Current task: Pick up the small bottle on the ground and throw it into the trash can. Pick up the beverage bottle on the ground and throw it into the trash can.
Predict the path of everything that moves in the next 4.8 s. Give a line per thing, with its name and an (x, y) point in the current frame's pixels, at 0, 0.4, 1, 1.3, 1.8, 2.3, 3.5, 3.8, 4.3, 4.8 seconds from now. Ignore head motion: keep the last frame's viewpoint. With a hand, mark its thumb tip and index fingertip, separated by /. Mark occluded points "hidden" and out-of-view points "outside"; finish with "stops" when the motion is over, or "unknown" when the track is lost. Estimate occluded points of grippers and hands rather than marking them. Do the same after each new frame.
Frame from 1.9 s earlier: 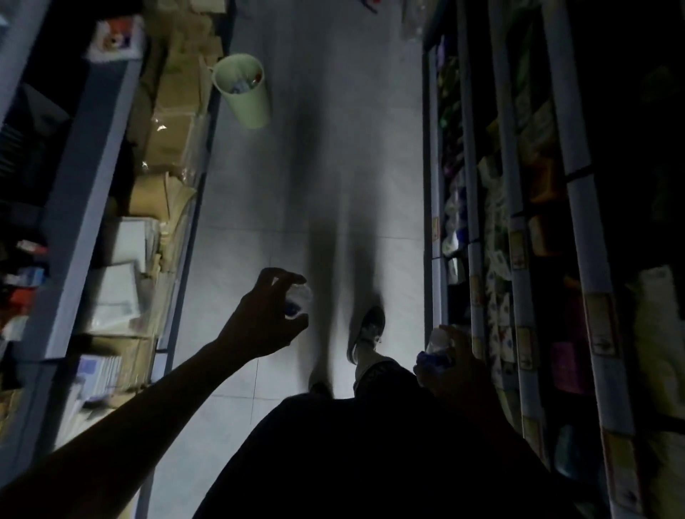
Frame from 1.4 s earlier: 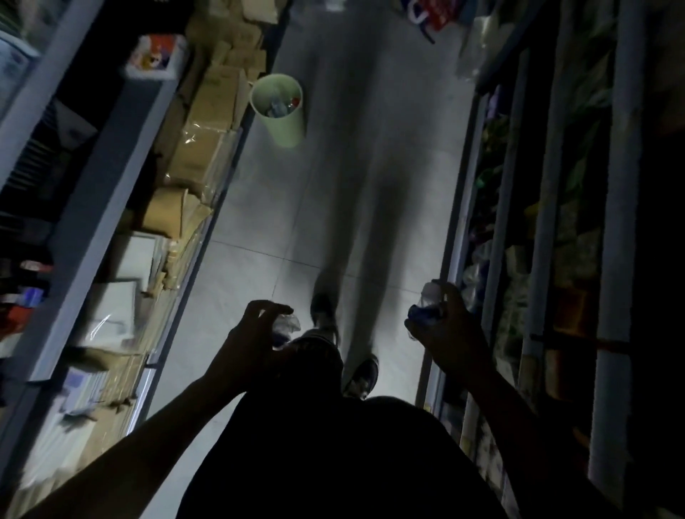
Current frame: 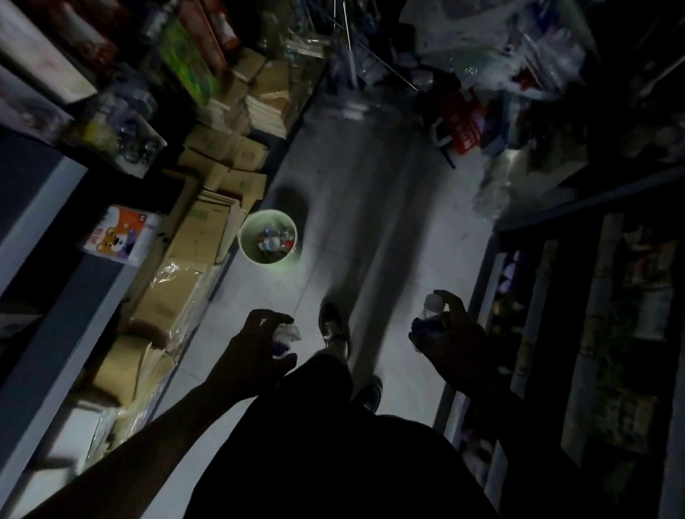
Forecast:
small clear plastic bottle: (284, 339) (287, 250) (292, 143) (262, 175) (251, 233) (232, 220) hidden hidden hidden hidden
small bottle with blue label: (430, 324) (414, 244) (394, 144) (326, 180) (266, 220) (257, 233) (257, 233) (257, 233) hidden hidden

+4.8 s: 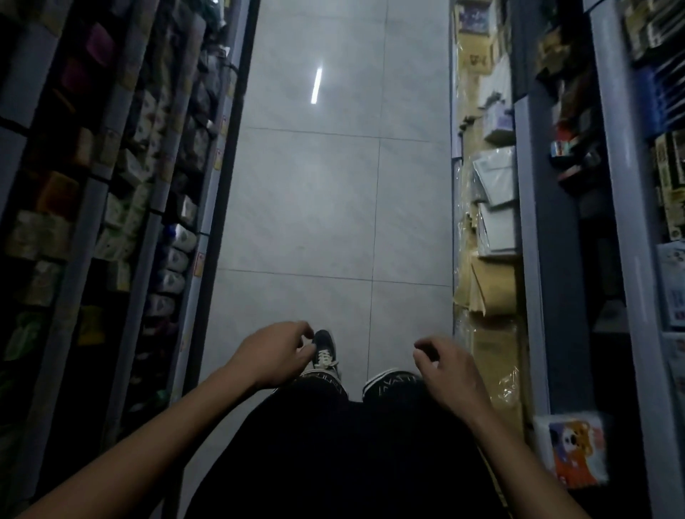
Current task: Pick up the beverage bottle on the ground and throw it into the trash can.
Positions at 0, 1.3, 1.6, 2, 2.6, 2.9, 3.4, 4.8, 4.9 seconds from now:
left hand: (318, 335)/(315, 327) outside/(335, 8) outside outside outside outside outside outside outside
right hand: (419, 350)/(416, 346) (428, 2)/(424, 7) outside outside outside outside outside outside outside

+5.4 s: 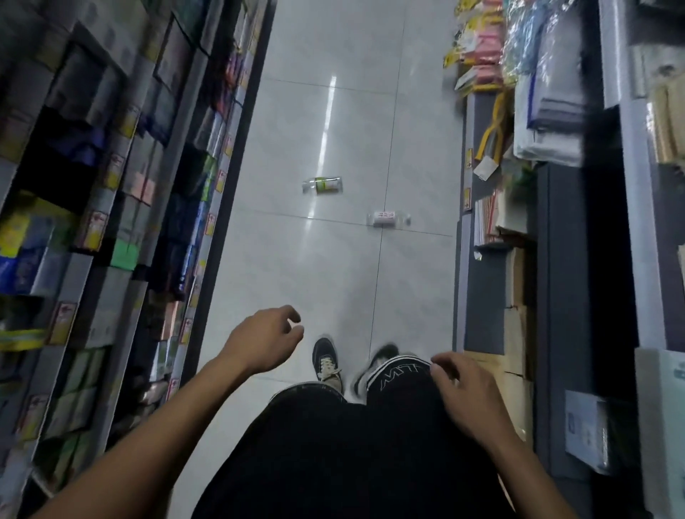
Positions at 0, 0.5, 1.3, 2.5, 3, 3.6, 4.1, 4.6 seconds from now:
beverage bottle with green, white and black label: (323, 185) (323, 185) (323, 185) (340, 180) (340, 113) (380, 19) (388, 68) (364, 225)
clear bottle with white label and red characters: (387, 219) (387, 219) (387, 219) (382, 203) (401, 113) (449, 35) (411, 138) (305, 315)
left hand: (302, 319)/(301, 314) (348, 196)/(339, 202) (340, 82)/(341, 91) (346, 182)/(339, 176) (363, 105)/(348, 96) (402, 20)/outside (374, 68)/(400, 55) (338, 225)/(376, 237)
right hand: (438, 363)/(432, 359) (465, 187)/(460, 189) (383, 104)/(382, 109) (366, 201)/(381, 213) (390, 119)/(405, 123) (427, 47)/(453, 56) (377, 126)/(407, 159) (282, 283)/(280, 324)

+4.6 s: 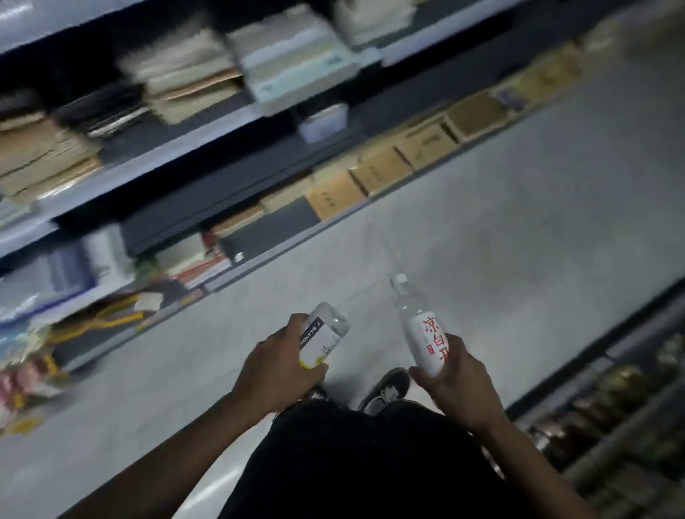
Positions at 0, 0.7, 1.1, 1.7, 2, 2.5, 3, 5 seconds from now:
beverage bottle with green, white and black label: (317, 340) (490, 251) (532, 149) outside outside outside outside hidden
clear bottle with white label and red characters: (424, 330) (583, 267) (602, 189) outside outside outside outside outside
left hand: (336, 361)/(321, 322) (503, 271)/(497, 238) (538, 160)/(539, 136) outside outside outside outside unknown
right hand: (416, 370)/(444, 345) (573, 284)/(599, 282) (596, 193)/(624, 194) outside outside outside outside outside

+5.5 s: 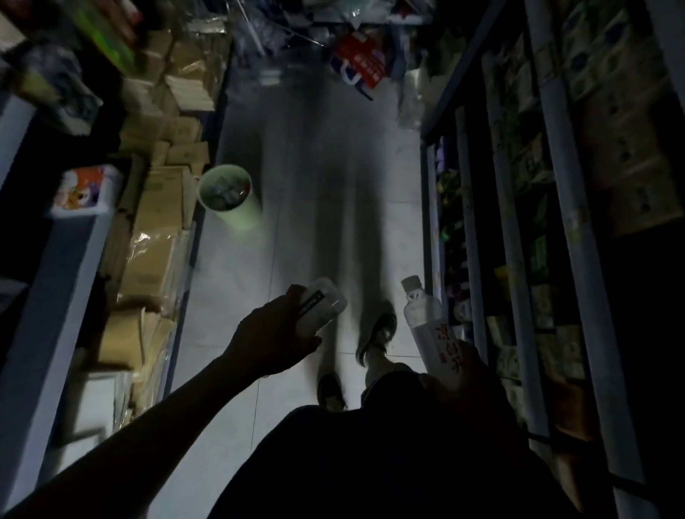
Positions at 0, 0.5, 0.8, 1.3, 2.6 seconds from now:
beverage bottle with green, white and black label: (315, 309) (328, 199) (281, 130) (243, 42) (212, 185)
clear bottle with white label and red characters: (432, 335) (422, 160) (370, 87) (347, 40) (221, 173)
left hand: (324, 343)/(310, 296) (335, 202)/(319, 192) (294, 142)/(273, 126) (257, 49)/(230, 34) (219, 178)/(211, 193)
right hand: (421, 371)/(450, 339) (413, 185)/(432, 161) (367, 112)/(384, 93) (343, 56)/(355, 44) (227, 181)/(229, 171)

